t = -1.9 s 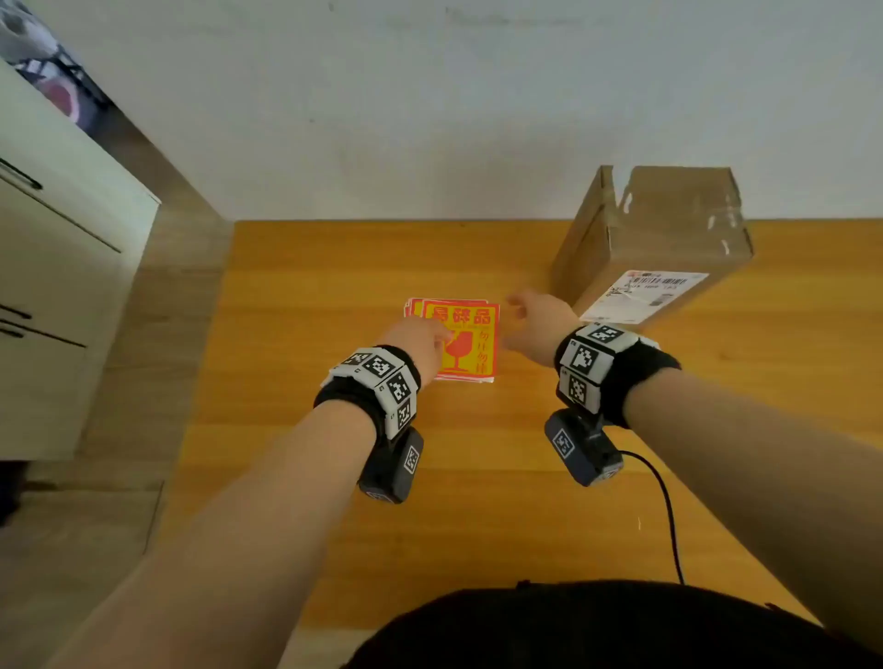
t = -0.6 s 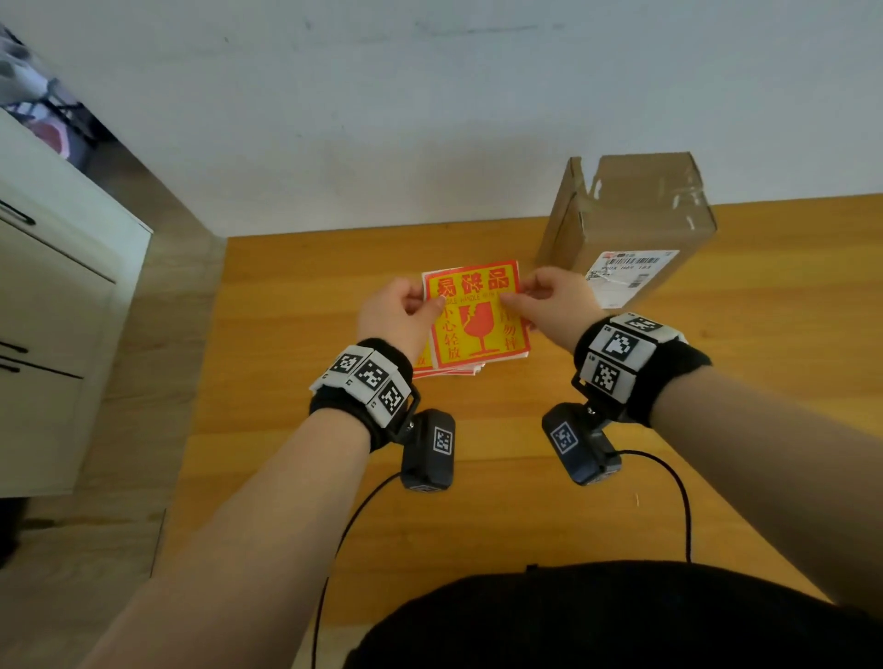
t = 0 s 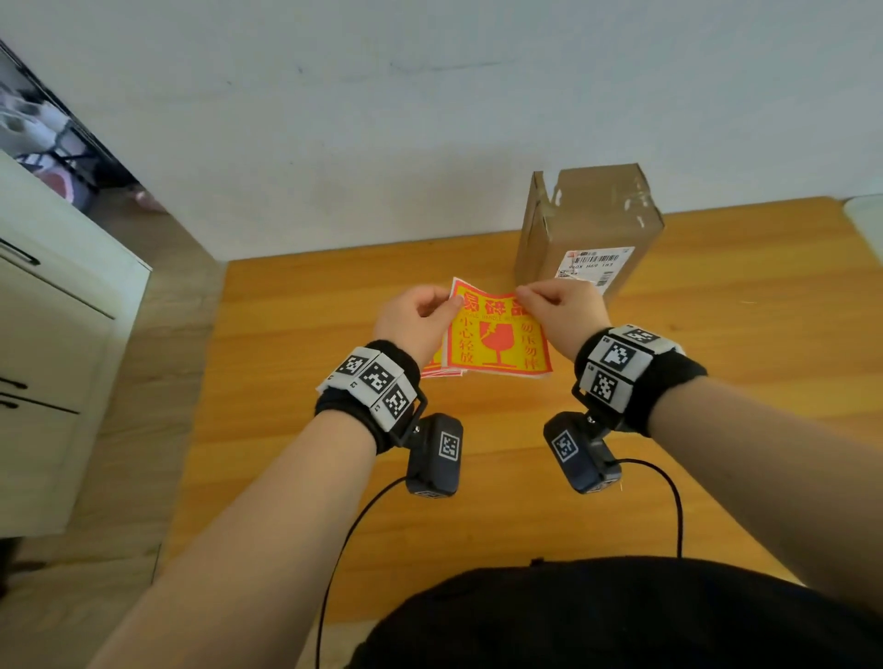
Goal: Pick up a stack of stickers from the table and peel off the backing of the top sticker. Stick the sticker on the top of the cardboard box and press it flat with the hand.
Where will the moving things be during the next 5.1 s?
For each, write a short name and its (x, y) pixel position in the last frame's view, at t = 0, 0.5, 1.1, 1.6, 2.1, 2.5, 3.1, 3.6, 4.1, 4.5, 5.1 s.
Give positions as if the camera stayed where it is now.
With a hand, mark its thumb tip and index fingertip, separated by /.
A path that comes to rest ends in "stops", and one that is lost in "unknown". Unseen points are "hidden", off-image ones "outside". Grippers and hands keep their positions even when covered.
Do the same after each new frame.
red and yellow fragile sticker: (497, 332) (532, 315) (543, 302) (517, 311) (498, 333) (493, 329) (492, 327) (519, 298) (512, 281) (499, 283) (490, 301)
white sticker backing paper: hidden hidden hidden hidden hidden (538, 332) (534, 328) (513, 309) (443, 346) (448, 404) hidden
left hand: (461, 293)/(461, 293) (488, 292)/(483, 292) (531, 337)/(518, 336) (506, 351)/(493, 340) (503, 328)/(503, 346) (507, 324)/(521, 329) (501, 328)/(506, 330) (451, 329)/(463, 333) (393, 381)/(393, 376) (403, 425)/(407, 441) (476, 297)/(477, 317)
right hand: (520, 283)/(511, 291) (543, 327)/(541, 322) (569, 309)/(571, 322) (555, 312)/(555, 312) (505, 337)/(503, 332) (520, 325)/(507, 319) (518, 324)/(509, 321) (555, 293)/(540, 300) (570, 275)/(554, 279) (546, 287)/(531, 289) (510, 310)/(503, 301)

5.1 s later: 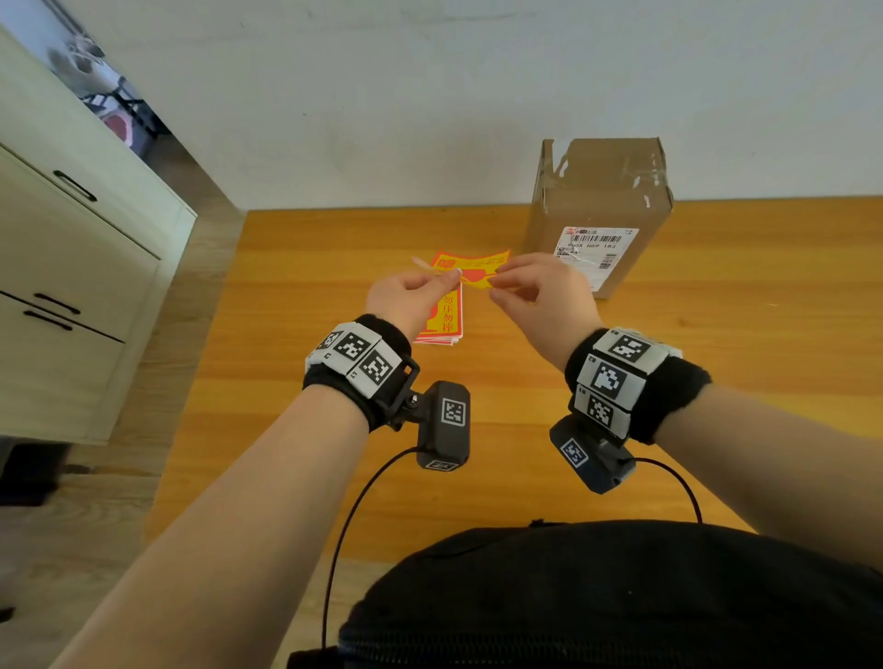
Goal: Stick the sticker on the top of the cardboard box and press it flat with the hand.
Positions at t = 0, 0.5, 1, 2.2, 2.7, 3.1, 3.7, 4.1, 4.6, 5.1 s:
red and yellow fragile sticker: (472, 270) (499, 219) (565, 183) (613, 143) (613, 147) stops
left hand: (459, 265)/(460, 285) (456, 237)/(455, 247) (527, 218)/(519, 192) (564, 176)/(567, 167) (564, 180)/(568, 172) (565, 182)/(568, 175) (566, 187)/(568, 178) (567, 188)/(566, 180) (571, 187)/(569, 180) (575, 191)/(571, 185)
right hand: (492, 281)/(489, 273) (547, 240)/(555, 217) (621, 206)/(617, 208) (666, 172)/(658, 153) (665, 176)/(659, 159) (664, 178)/(659, 160) (658, 184)/(653, 166) (658, 186)/(649, 171) stops

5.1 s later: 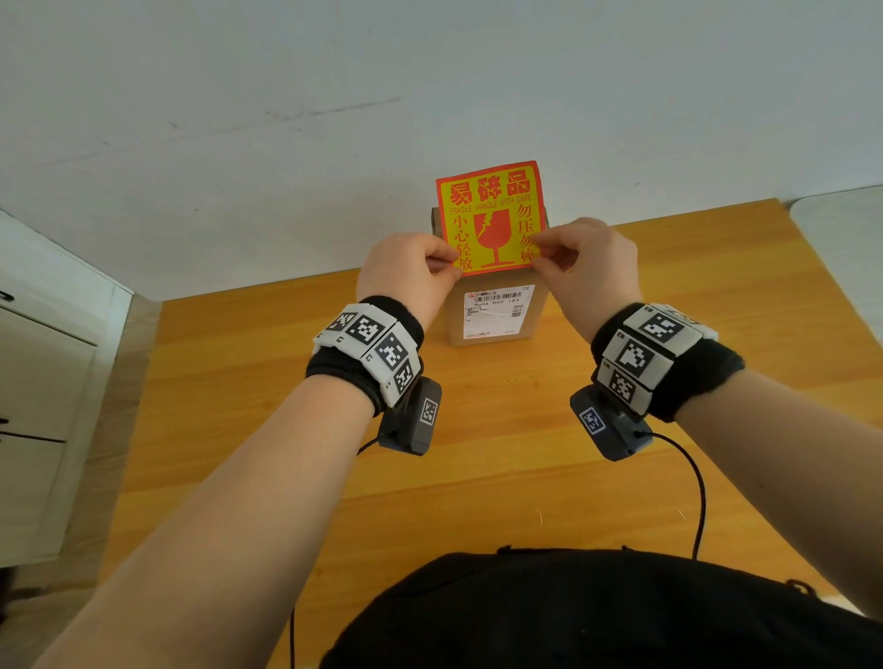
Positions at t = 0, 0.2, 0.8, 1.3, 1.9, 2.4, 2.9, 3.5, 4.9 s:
red and yellow fragile sticker: (491, 219) (491, 218) (491, 221) (491, 223) (487, 230) (491, 231) (502, 232) (489, 237) (484, 233)
left hand: (463, 260)/(460, 252) (460, 259)/(458, 250) (461, 261)/(458, 251) (457, 263)/(461, 254) (459, 256)/(462, 248) (459, 264)/(450, 246) (473, 239)/(462, 198) (470, 240)/(458, 200) (454, 230)/(446, 196)
right hand: (540, 250)/(531, 233) (544, 247)/(533, 230) (543, 252)/(531, 231) (543, 240)/(536, 235) (500, 258)/(493, 223) (484, 317)/(483, 242) (506, 321)/(492, 253) (484, 236)/(481, 197) (463, 248)/(464, 204)

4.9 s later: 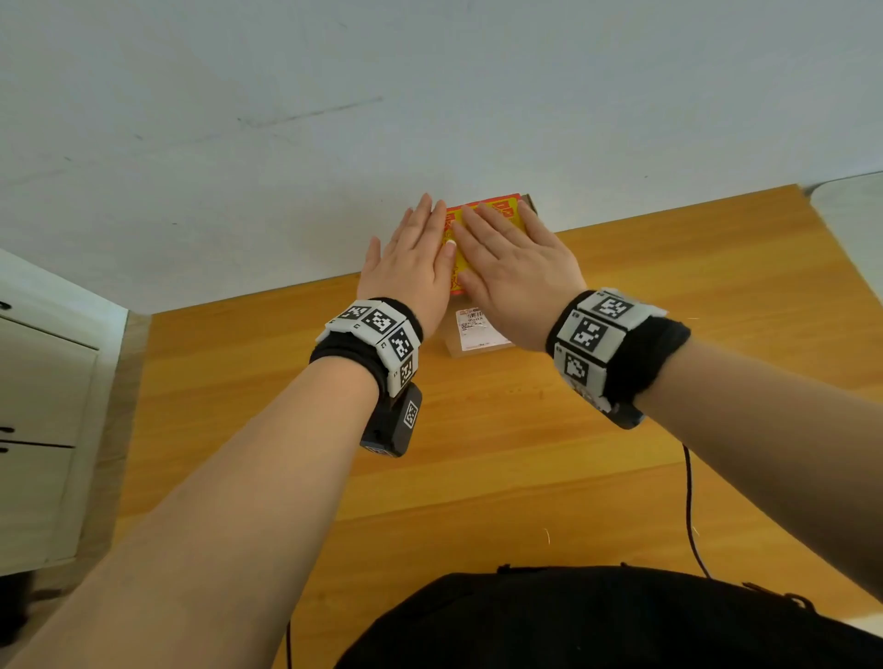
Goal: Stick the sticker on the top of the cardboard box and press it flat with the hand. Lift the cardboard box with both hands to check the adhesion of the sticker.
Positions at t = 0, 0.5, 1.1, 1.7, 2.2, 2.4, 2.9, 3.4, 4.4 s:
red and yellow fragile sticker: (481, 243) (480, 244) (489, 264) (469, 192) (477, 207) (482, 214) (473, 226) (460, 223) (453, 200)
cardboard box with shipping label: (481, 279) (481, 279) (490, 286) (482, 279) (476, 263) (481, 219) (473, 223) (464, 249) (459, 237)
left hand: (448, 241)/(439, 202) (460, 243)/(436, 202) (501, 316)/(428, 218) (433, 209)/(406, 216) (437, 242)/(408, 211) (443, 279)/(402, 215) (434, 299)/(388, 235) (430, 270)/(415, 226) (436, 246)/(419, 214)
right hand: (459, 262)/(459, 212) (480, 249)/(506, 197) (504, 272)/(513, 215) (510, 227)/(535, 151) (511, 235)/(543, 185) (515, 269)/(576, 166) (516, 275)/(546, 170) (509, 243)/(515, 209) (500, 215)/(502, 191)

